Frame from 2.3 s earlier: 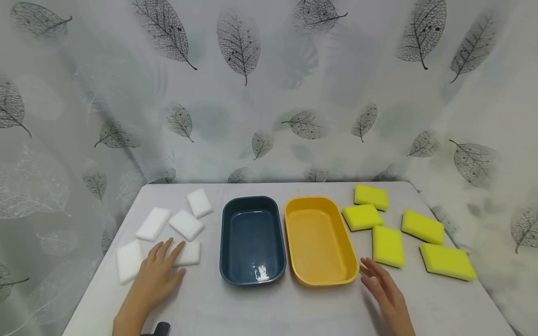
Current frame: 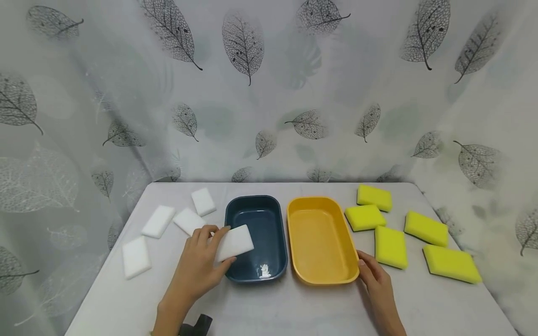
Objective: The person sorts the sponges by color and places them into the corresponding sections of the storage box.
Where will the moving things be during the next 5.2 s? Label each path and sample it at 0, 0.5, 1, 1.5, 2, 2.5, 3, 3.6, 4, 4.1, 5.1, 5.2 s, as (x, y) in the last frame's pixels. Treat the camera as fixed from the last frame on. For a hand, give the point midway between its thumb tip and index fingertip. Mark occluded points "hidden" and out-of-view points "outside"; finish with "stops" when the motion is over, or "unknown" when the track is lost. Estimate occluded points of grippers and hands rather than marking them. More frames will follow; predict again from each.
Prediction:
white rectangular sponge: (235, 243) (254, 241) (277, 239) (303, 243) (322, 249) (326, 258) (327, 266) (326, 269) (325, 270) stops
left hand: (233, 245) (253, 243) (278, 241) (303, 244) (323, 251) (328, 255) (326, 266) (325, 269) (322, 266) (322, 265) (260, 232) (246, 228)

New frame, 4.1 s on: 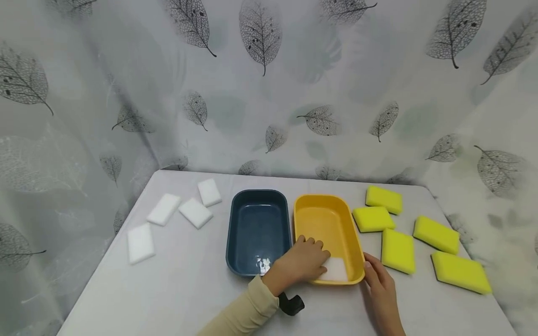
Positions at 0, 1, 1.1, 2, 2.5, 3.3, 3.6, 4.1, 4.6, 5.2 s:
left hand: (328, 265) (268, 228) (254, 223) (204, 219) (210, 220) (207, 218) (205, 218) (198, 219) (194, 220) (189, 213)

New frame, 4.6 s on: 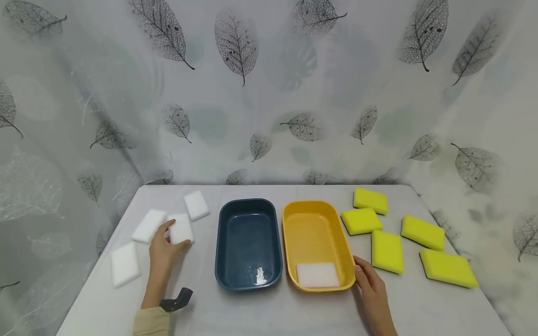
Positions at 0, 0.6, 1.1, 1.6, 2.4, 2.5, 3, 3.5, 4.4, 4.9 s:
white rectangular sponge: (180, 229) (182, 227) (187, 223) (209, 216) (256, 216) (260, 218) (277, 219) (296, 220) (318, 236) (316, 244)
left hand: (181, 233) (175, 226) (182, 219) (204, 214) (250, 212) (253, 213) (270, 215) (289, 215) (314, 229) (313, 236)

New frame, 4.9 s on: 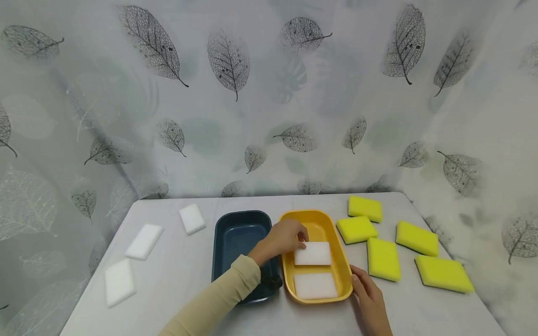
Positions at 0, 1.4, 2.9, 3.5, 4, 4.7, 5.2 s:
left hand: (309, 245) (306, 250) (245, 215) (211, 211) (197, 213) (198, 223) (193, 223)

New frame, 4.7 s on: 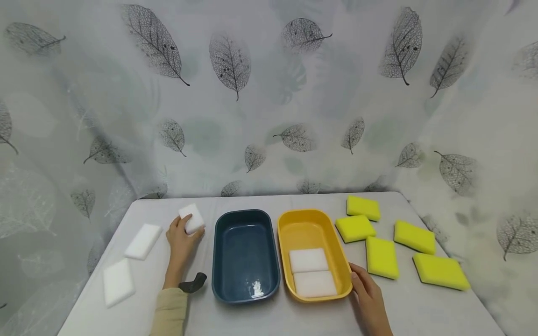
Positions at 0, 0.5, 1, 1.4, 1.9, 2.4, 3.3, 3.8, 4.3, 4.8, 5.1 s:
white rectangular sponge: (192, 218) (192, 216) (190, 214) (193, 214) (192, 211) (196, 205) (221, 204) (252, 207) (279, 212) (300, 218) (303, 219)
left hand: (197, 223) (193, 223) (189, 220) (188, 217) (184, 217) (186, 209) (207, 205) (237, 206) (265, 210) (286, 212) (291, 214)

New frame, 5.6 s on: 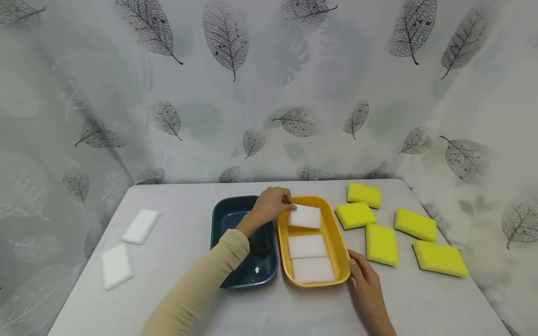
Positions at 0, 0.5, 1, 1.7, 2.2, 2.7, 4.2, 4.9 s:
white rectangular sponge: (304, 217) (305, 221) (305, 226) stops
left hand: (297, 207) (296, 214) (294, 220) (294, 220) (297, 215) (275, 204) (180, 198) (154, 212)

